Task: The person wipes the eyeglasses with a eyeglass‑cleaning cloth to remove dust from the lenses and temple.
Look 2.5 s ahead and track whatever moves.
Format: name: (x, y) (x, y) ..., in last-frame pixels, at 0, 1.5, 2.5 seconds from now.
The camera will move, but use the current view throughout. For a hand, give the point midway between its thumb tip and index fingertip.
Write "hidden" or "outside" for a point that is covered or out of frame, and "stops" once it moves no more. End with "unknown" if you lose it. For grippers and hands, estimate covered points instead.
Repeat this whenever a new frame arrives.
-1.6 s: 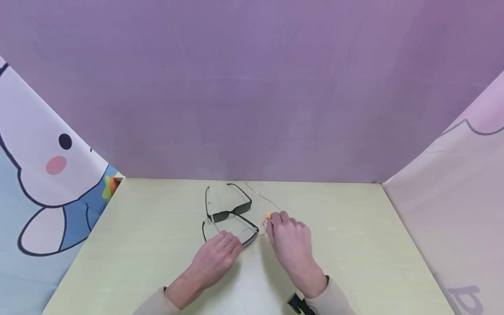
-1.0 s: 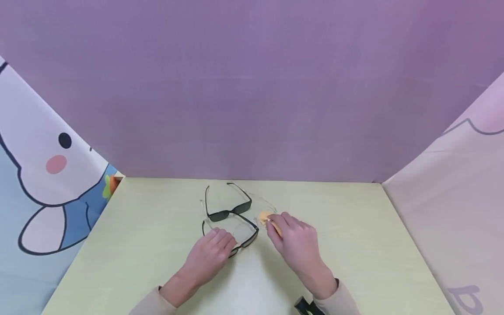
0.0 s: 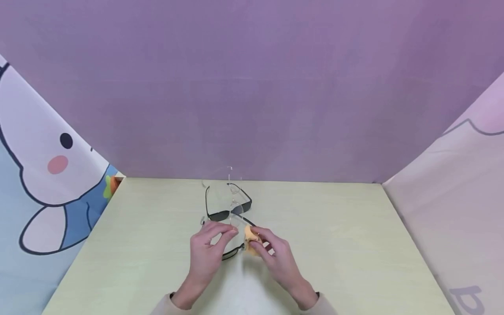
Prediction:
right hand: (250, 237) (240, 242) (249, 251)

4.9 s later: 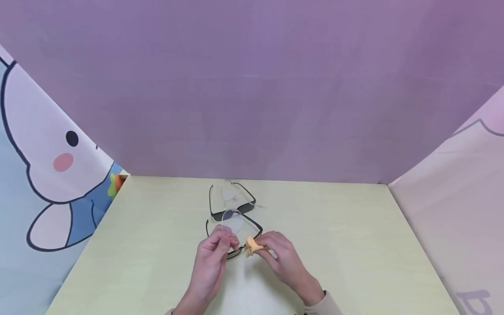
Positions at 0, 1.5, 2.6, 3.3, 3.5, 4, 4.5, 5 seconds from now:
clear wire-frame eyeglasses: (231, 209) (260, 223) (261, 231) (266, 234) (269, 237) (267, 237) (264, 230) (261, 231)
orange cleaning cloth: (252, 246) (283, 208) (271, 233) (276, 215) (280, 210) (283, 209) (274, 222) (270, 233)
left hand: (231, 238) (245, 257) (243, 263) (253, 267) (254, 269) (250, 269) (248, 264) (246, 266)
right hand: (251, 249) (280, 209) (267, 225) (272, 215) (277, 211) (280, 211) (270, 221) (264, 230)

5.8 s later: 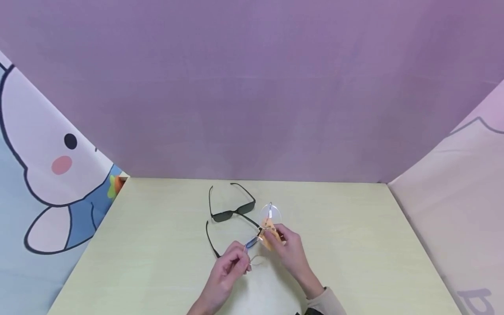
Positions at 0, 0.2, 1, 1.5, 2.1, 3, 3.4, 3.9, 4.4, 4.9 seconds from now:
clear wire-frame eyeglasses: (261, 232) (260, 232) (269, 241) (264, 234) (228, 216) (182, 201) (190, 219) (187, 224) stops
orange cleaning cloth: (269, 233) (268, 232) (282, 214) (284, 215) (277, 229) (276, 234) (277, 235) (276, 237) stops
left hand: (247, 266) (248, 266) (256, 272) (247, 267) (213, 249) (169, 226) (175, 237) (172, 241) (175, 235) (217, 248)
right hand: (262, 234) (262, 234) (279, 216) (281, 217) (274, 230) (274, 236) (274, 237) stops

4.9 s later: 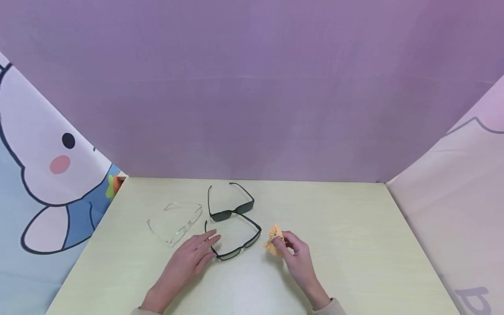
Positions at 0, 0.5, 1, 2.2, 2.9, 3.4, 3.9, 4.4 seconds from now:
orange cleaning cloth: (274, 239) (275, 239) (275, 239) (263, 231) (265, 227) (257, 234) (262, 223) (257, 234)
black sunglasses with yellow mirrored lenses: (243, 247) (243, 247) (245, 249) (271, 237) (270, 228) (265, 220) (265, 224) (264, 220)
left hand: (216, 247) (223, 256) (222, 264) (254, 262) (258, 254) (255, 249) stops
right hand: (272, 240) (273, 240) (273, 241) (266, 234) (266, 232) (257, 242) (260, 232) (257, 243)

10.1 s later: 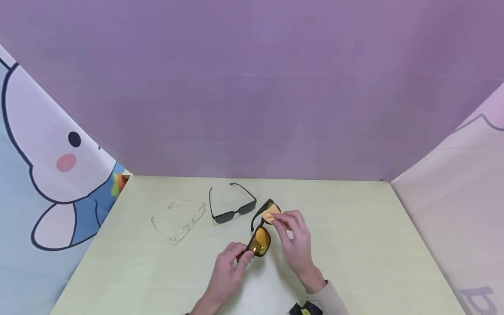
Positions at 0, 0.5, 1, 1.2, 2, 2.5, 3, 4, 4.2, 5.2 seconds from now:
orange cleaning cloth: (270, 215) (279, 207) (272, 219) (278, 210) (272, 216) (275, 207) (275, 217) (272, 218) (277, 216) (273, 215)
black sunglasses with yellow mirrored lenses: (264, 224) (271, 232) stops
left hand: (252, 256) (256, 266) (255, 264) (255, 264) (255, 263) (257, 267) (257, 263) stops
right hand: (271, 221) (279, 211) (272, 226) (278, 216) (272, 222) (275, 211) (275, 224) stops

